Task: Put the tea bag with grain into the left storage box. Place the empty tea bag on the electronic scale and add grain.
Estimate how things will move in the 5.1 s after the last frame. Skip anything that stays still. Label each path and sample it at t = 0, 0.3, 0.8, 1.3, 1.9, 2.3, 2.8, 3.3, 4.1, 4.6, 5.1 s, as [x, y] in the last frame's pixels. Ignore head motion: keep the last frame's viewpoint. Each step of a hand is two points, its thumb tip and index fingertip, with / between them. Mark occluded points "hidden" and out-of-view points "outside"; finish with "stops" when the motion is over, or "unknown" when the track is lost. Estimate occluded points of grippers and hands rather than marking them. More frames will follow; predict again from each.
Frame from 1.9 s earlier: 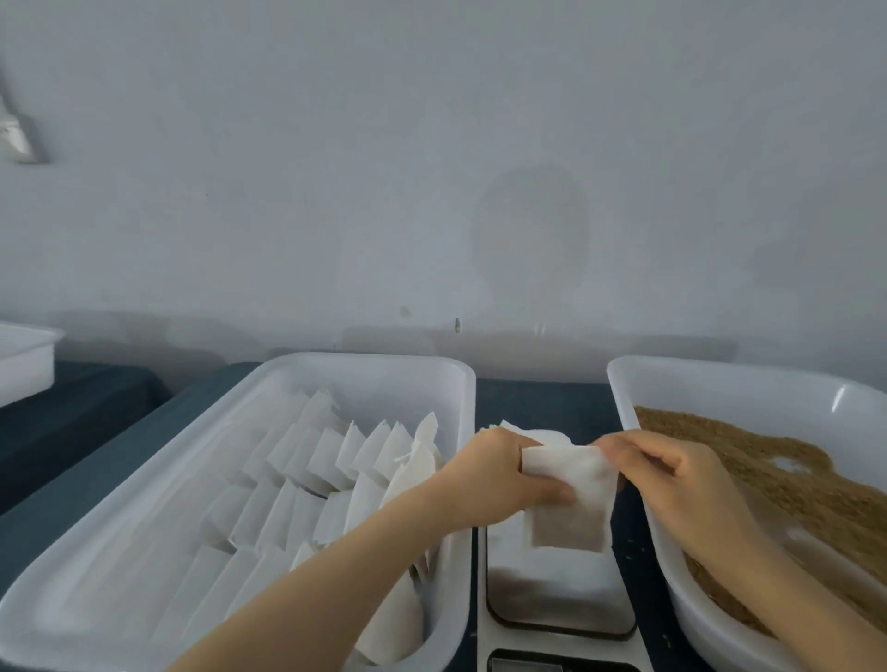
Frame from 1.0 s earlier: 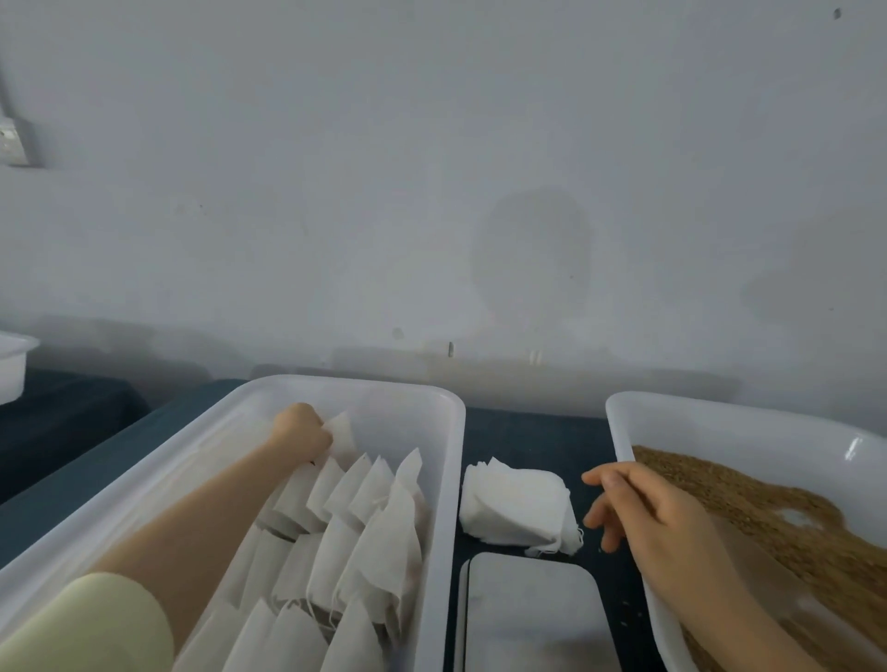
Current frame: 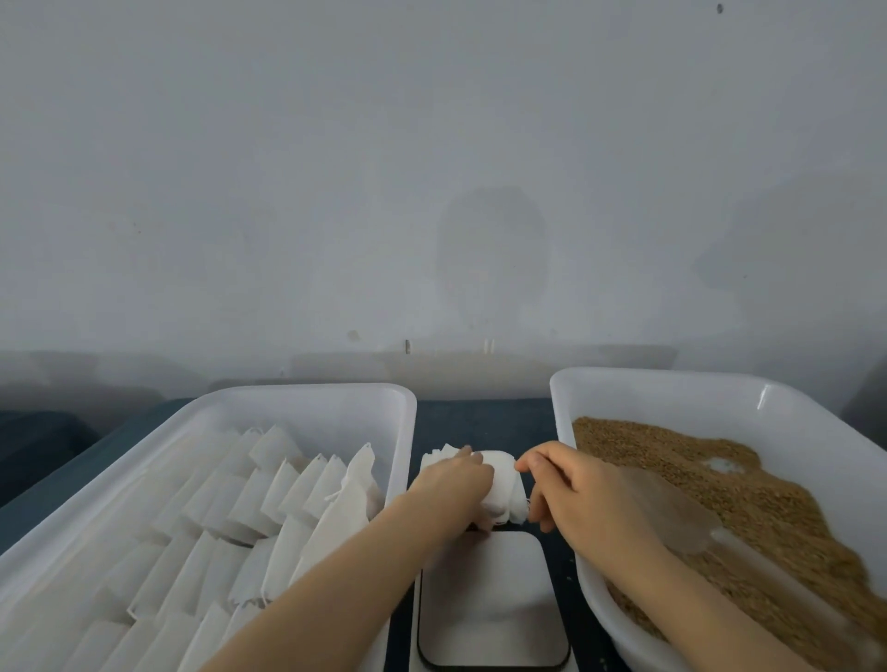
white drawstring tea bag: hidden hidden [488, 478] [486, 476] [445, 415] [471, 447] [501, 540] [506, 539] [489, 517] [492, 522] [485, 501]
left hand: [486, 515]/[479, 476] [460, 490]/[448, 463] [452, 484]/[453, 491] [458, 475]/[463, 467] [425, 417]/[435, 416] [475, 448]/[485, 450] [483, 443]/[504, 474] [501, 503]/[509, 516] [501, 503]/[506, 512] [503, 507]/[506, 519] [485, 491]/[488, 504]
right hand: [531, 453]/[515, 471] [532, 457]/[516, 474] [530, 458]/[513, 476] [527, 460]/[512, 480] [529, 458]/[512, 474] [514, 450]/[507, 433] [519, 468]/[512, 495] [509, 482]/[505, 487] [495, 487]/[505, 510] [498, 491]/[495, 512] [522, 492]/[494, 499]

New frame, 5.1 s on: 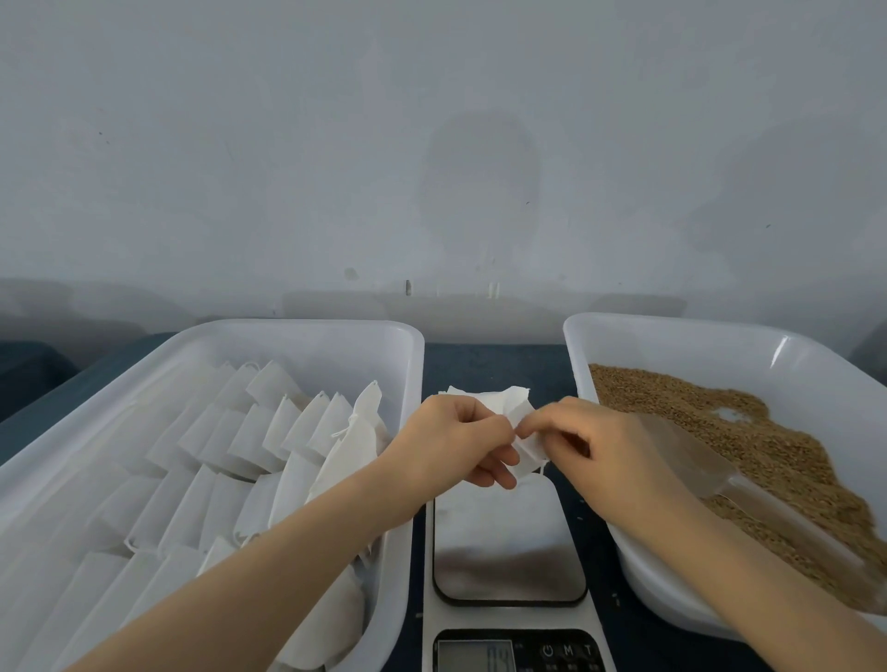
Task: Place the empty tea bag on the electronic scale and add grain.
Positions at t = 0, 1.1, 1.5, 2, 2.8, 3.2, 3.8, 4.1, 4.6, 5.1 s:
white drawstring tea bag: [521, 438] [520, 401] [530, 444] [518, 450] [514, 482] [515, 484] [513, 486] [513, 485] [510, 484] [501, 485]
clear plastic scoop: [729, 482] [729, 482] [729, 482] [729, 482] [704, 468] [700, 458] [682, 477] [678, 442] [689, 401] [628, 386]
left hand: [508, 431]/[512, 443] [459, 373]/[473, 397] [550, 495]/[546, 374] [548, 491]/[521, 424] [549, 512]/[508, 449] [548, 514]/[503, 457] [547, 515]/[504, 460] [546, 513]/[503, 458] [538, 495]/[510, 446] [536, 483]/[503, 440]
right hand: [545, 433]/[517, 439] [541, 393]/[523, 394] [531, 443]/[514, 458] [525, 445]/[534, 481] [683, 464]/[732, 493] [681, 476]/[716, 447] [635, 496]/[657, 458] [671, 459]/[680, 454] [701, 405]/[699, 392] [674, 399]/[652, 361]

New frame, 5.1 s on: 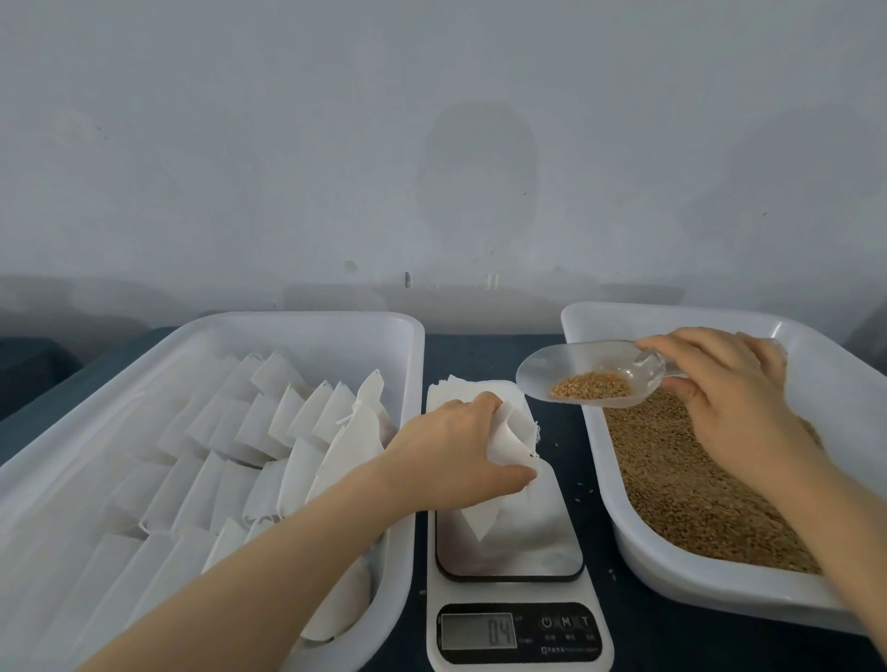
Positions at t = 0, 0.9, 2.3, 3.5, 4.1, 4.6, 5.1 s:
clear plastic scoop: [624, 371] [604, 390] [593, 381] [587, 361] [716, 361] [695, 436] [666, 447]
left hand: [534, 465]/[502, 425] [539, 460]/[498, 417] [533, 453]/[497, 416] [539, 453]/[507, 407] [530, 453]/[510, 424] stops
right hand: [668, 383]/[647, 347] [668, 401]/[609, 362] [660, 354]/[596, 335] [665, 331]/[591, 318] [728, 390]/[751, 356] [722, 451]/[697, 400] [660, 454]/[662, 410]

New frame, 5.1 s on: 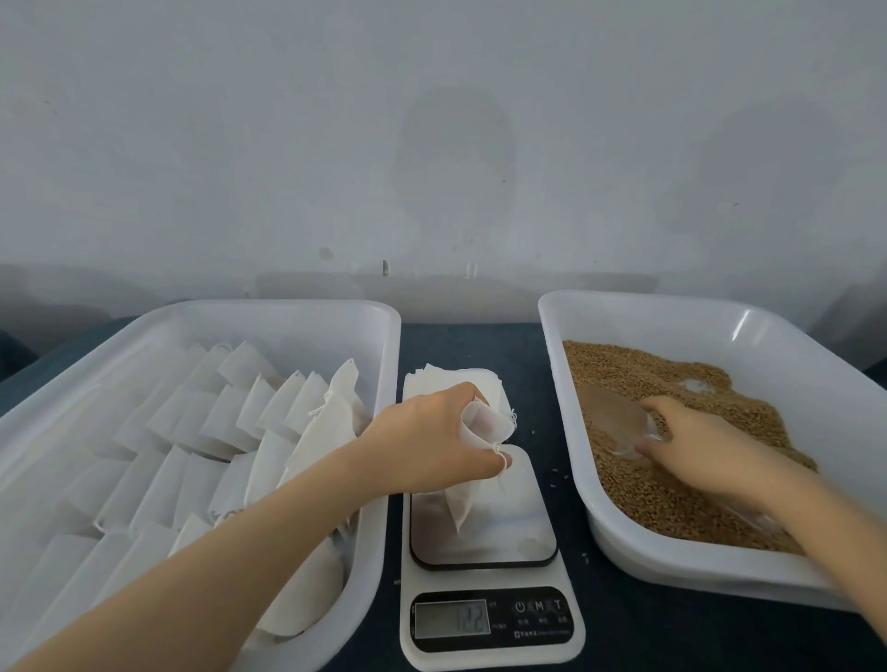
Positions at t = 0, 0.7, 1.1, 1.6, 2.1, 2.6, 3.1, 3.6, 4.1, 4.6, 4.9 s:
clear plastic scoop: [639, 432] [650, 397] [644, 373] [630, 360] [631, 387] [592, 393] [558, 377] [546, 365] [629, 322] [652, 432] [646, 436]
left hand: [508, 447]/[490, 416] [509, 449]/[489, 416] [509, 448]/[490, 414] [509, 445]/[488, 414] [507, 447]/[482, 424] [515, 446]/[490, 413] [521, 451]/[486, 437] [527, 450]/[494, 413] [519, 441]/[490, 415] stops
right hand: [633, 439]/[635, 397] [627, 421]/[648, 379] [639, 393]/[663, 383] [654, 381]/[648, 351] [678, 412]/[666, 374] [648, 395]/[618, 365] [623, 364]/[589, 332] [629, 303]/[575, 315] [667, 332]/[671, 305] [667, 435]/[688, 454] [652, 425]/[675, 431]

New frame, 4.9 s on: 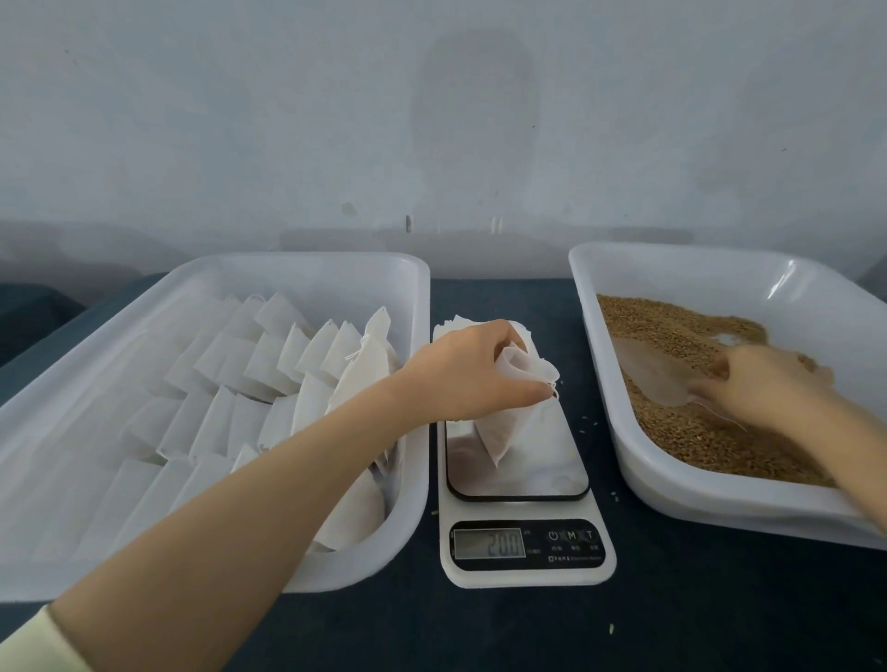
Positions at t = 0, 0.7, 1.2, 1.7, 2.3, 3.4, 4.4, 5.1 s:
white drawstring tea bag: [510, 403] [509, 400] [535, 365] [528, 389] stops
clear plastic scoop: [681, 382] [728, 394] [728, 394] [728, 394] [728, 394] [704, 369] [711, 326] [687, 303]
left hand: [554, 378]/[527, 353] [503, 351]/[523, 349] [499, 329]/[493, 342] [507, 346]/[500, 352] [510, 353]/[503, 356] [508, 358]/[499, 362] [513, 359]/[502, 362] [519, 359]/[508, 362]
right hand: [686, 374]/[709, 381] [534, 373]/[538, 378] [569, 329]/[563, 313] [566, 347]/[554, 335] [567, 347]/[555, 335] [760, 379]/[757, 361] [740, 363]/[750, 342] [777, 279]/[743, 251]

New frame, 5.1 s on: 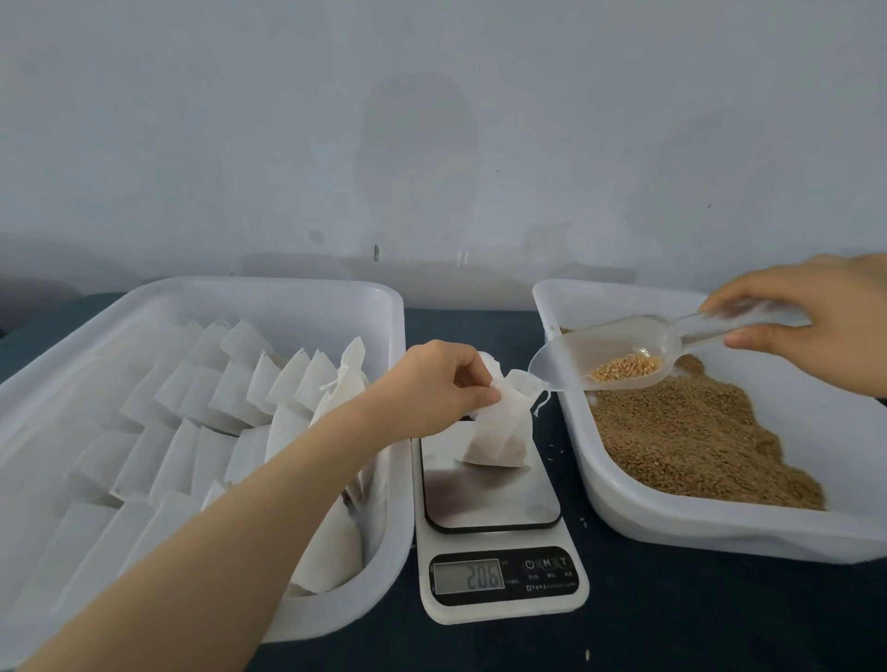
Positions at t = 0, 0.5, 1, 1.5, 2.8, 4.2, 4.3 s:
clear plastic scoop: [651, 344] [618, 326] [633, 285] [634, 404] [666, 419] stops
left hand: [495, 390]/[485, 393] [496, 390]/[487, 392] [493, 388]/[482, 390] [490, 387]/[483, 387] [494, 407]/[490, 396] [506, 418]/[496, 394] [506, 416]/[497, 393]
right hand: [721, 324]/[694, 299] [668, 286]/[641, 275] [713, 257]/[700, 233] [646, 412]/[677, 435] [511, 403]/[515, 400] [512, 401]/[510, 386] [511, 399]/[510, 384]

